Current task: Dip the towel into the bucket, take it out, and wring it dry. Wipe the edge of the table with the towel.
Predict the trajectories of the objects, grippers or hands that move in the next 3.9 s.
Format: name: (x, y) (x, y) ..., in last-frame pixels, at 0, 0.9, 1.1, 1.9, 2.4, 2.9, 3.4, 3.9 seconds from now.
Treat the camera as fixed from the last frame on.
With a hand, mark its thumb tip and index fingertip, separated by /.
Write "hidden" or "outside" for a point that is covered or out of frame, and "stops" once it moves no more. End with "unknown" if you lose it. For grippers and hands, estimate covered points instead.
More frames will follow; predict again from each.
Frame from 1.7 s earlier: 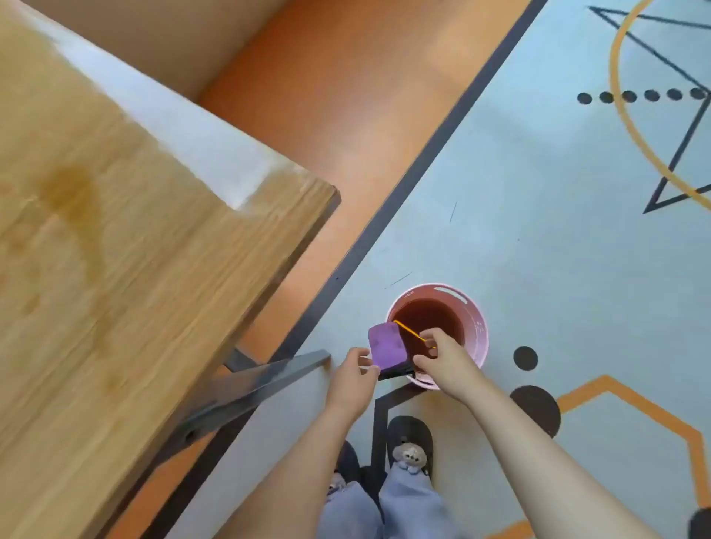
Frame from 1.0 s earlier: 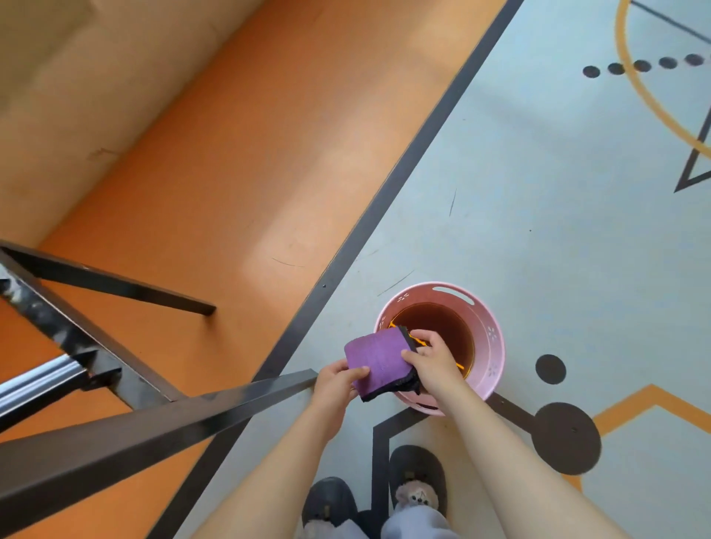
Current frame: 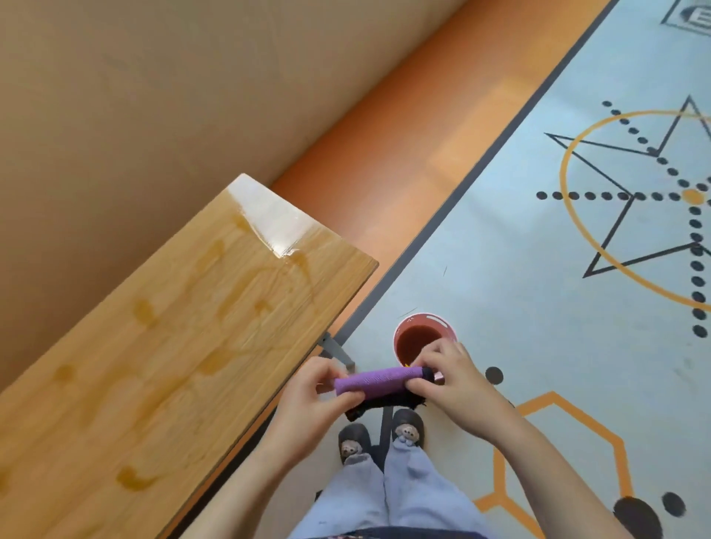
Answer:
purple towel with black trim: (382, 388) (308, 392) (294, 401) outside outside outside outside outside
left hand: (363, 393)/(349, 391) (305, 391)/(293, 398) (325, 410)/(296, 396) outside outside outside outside outside
right hand: (407, 381)/(409, 382) (319, 403)/(320, 386) (322, 422)/(290, 402) outside outside outside outside outside

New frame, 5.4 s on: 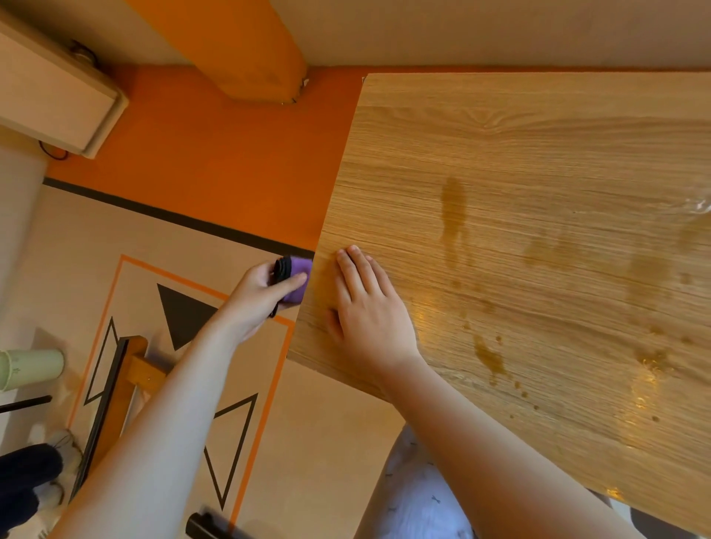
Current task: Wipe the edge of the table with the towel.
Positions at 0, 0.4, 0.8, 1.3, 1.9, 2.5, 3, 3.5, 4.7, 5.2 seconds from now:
purple towel with black trim: (291, 280) (296, 264) (309, 223) (329, 151) (324, 173) (346, 98) (355, 73) (402, 72) (417, 53) (407, 55)
left hand: (303, 276)/(308, 265) (312, 258)/(316, 247) (321, 219)/(322, 206) (342, 148)/(341, 138) (337, 168)/(337, 159) (360, 97)/(354, 91) (366, 71)/(367, 61) (415, 68)/(398, 55) (389, 153)/(383, 143) (389, 153)/(383, 143)
right hand: (333, 306)/(345, 265) (338, 309)/(346, 263) (370, 187)/(391, 128) (368, 167)/(407, 110) (489, 103)/(496, 71) (487, 115)/(495, 76) (487, 110)/(496, 76) (497, 108)/(489, 90) (411, 46)/(406, 39) (399, 58)/(393, 54)

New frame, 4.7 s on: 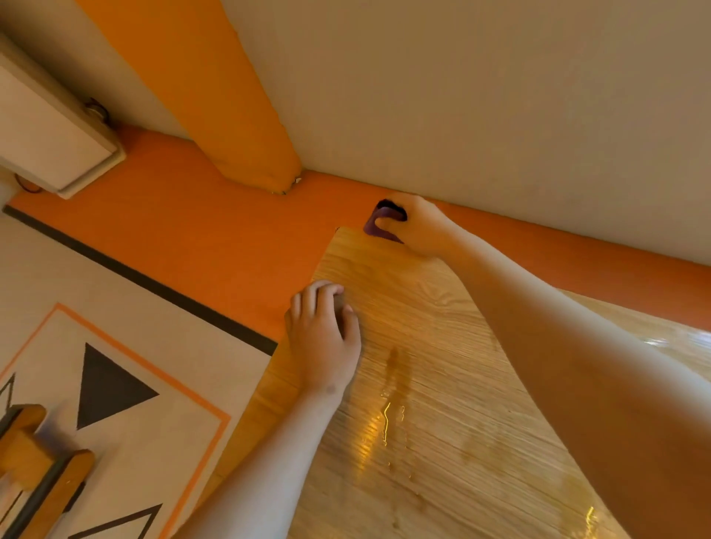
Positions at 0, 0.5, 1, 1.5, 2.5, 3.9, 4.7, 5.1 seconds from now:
purple towel with black trim: (384, 221) (375, 222) (374, 222) (540, 267) (549, 266) (636, 290) outside outside
left hand: (345, 305)/(342, 293) (345, 305)/(342, 293) (354, 302)/(342, 292) (361, 302)/(341, 293) (357, 303)/(339, 292) (356, 303)/(339, 292) (686, 332)/(657, 320) (694, 334)/(651, 322)
right hand: (379, 216)/(377, 207) (368, 223)/(364, 218) (364, 226)/(360, 217) (530, 273)/(520, 268) (529, 275)/(524, 267) (609, 297)/(614, 291) outside outside

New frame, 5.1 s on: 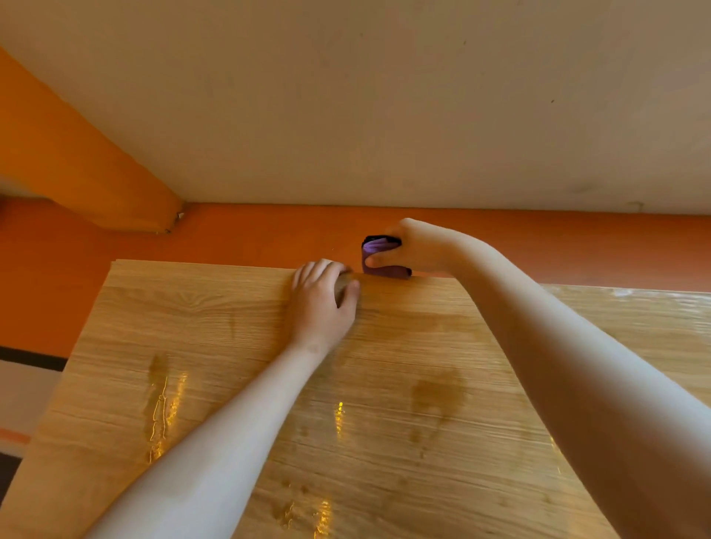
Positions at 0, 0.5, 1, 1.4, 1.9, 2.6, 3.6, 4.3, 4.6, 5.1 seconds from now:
purple towel with black trim: (384, 257) (525, 260) (415, 257) (502, 261) (487, 260) (649, 270) (703, 268) outside (673, 266) outside
left hand: (355, 278)/(349, 276) (355, 278)/(352, 275) (355, 279)/(352, 275) (355, 280)/(353, 274) (357, 278)/(354, 273) (583, 246)/(570, 269) (624, 268)/(569, 283) (633, 265)/(575, 281) (633, 266)/(573, 280) (696, 276)/(624, 278)
right hand: (365, 263)/(379, 264) (506, 264)/(517, 269) (396, 260)/(413, 264) (478, 266)/(500, 268) (467, 269)/(483, 268) (627, 277)/(651, 274) (675, 275)/(698, 272) outside (647, 271)/(659, 274) outside

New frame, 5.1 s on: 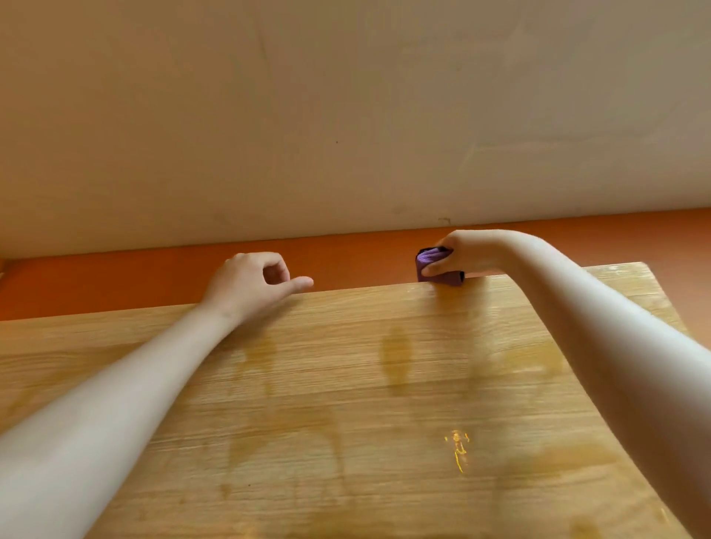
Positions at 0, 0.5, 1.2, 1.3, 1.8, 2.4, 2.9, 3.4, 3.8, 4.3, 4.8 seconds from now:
purple towel with black trim: (439, 266) (544, 255) (501, 257) (517, 255) (646, 249) outside (667, 271) outside outside outside outside
left hand: (314, 279)/(286, 286) (488, 269)/(450, 285) (489, 269)/(449, 283) (487, 268)/(450, 282) (486, 265)/(450, 281) (489, 267)/(453, 284) (486, 267)/(450, 282) (489, 266)/(452, 284) (490, 266)/(452, 283) (493, 267)/(457, 285) (497, 272)/(463, 281)
right hand: (421, 272)/(435, 273) (526, 262)/(536, 261) (485, 264)/(490, 263) (502, 262)/(510, 262) (626, 252)/(634, 256) (702, 335)/(692, 332) (653, 266)/(645, 268) outside outside outside outside

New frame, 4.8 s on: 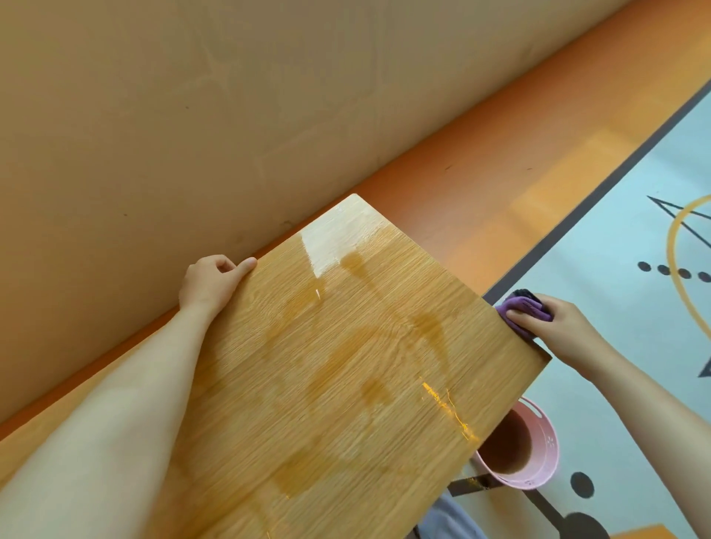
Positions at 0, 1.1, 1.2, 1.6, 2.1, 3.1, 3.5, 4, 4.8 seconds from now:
purple towel with black trim: (523, 313) (563, 343) (539, 323) (554, 336) (563, 377) (559, 384) (532, 413) (528, 432) (490, 469)
left hand: (254, 258)/(240, 278) (482, 280)/(448, 282) (482, 280)/(448, 281) (480, 279)/(447, 282) (512, 371)/(499, 353) (455, 465)/(454, 442) (458, 465)/(452, 440) (451, 464)/(451, 440) (450, 462)/(459, 447)
right hand: (508, 314)/(504, 312) (547, 341)/(546, 341) (524, 323)/(524, 324) (538, 335)/(536, 334) (555, 374)/(563, 375) (551, 373)/(566, 381) (523, 404)/(538, 410) (513, 415)/(535, 431) (482, 452)/(492, 453)

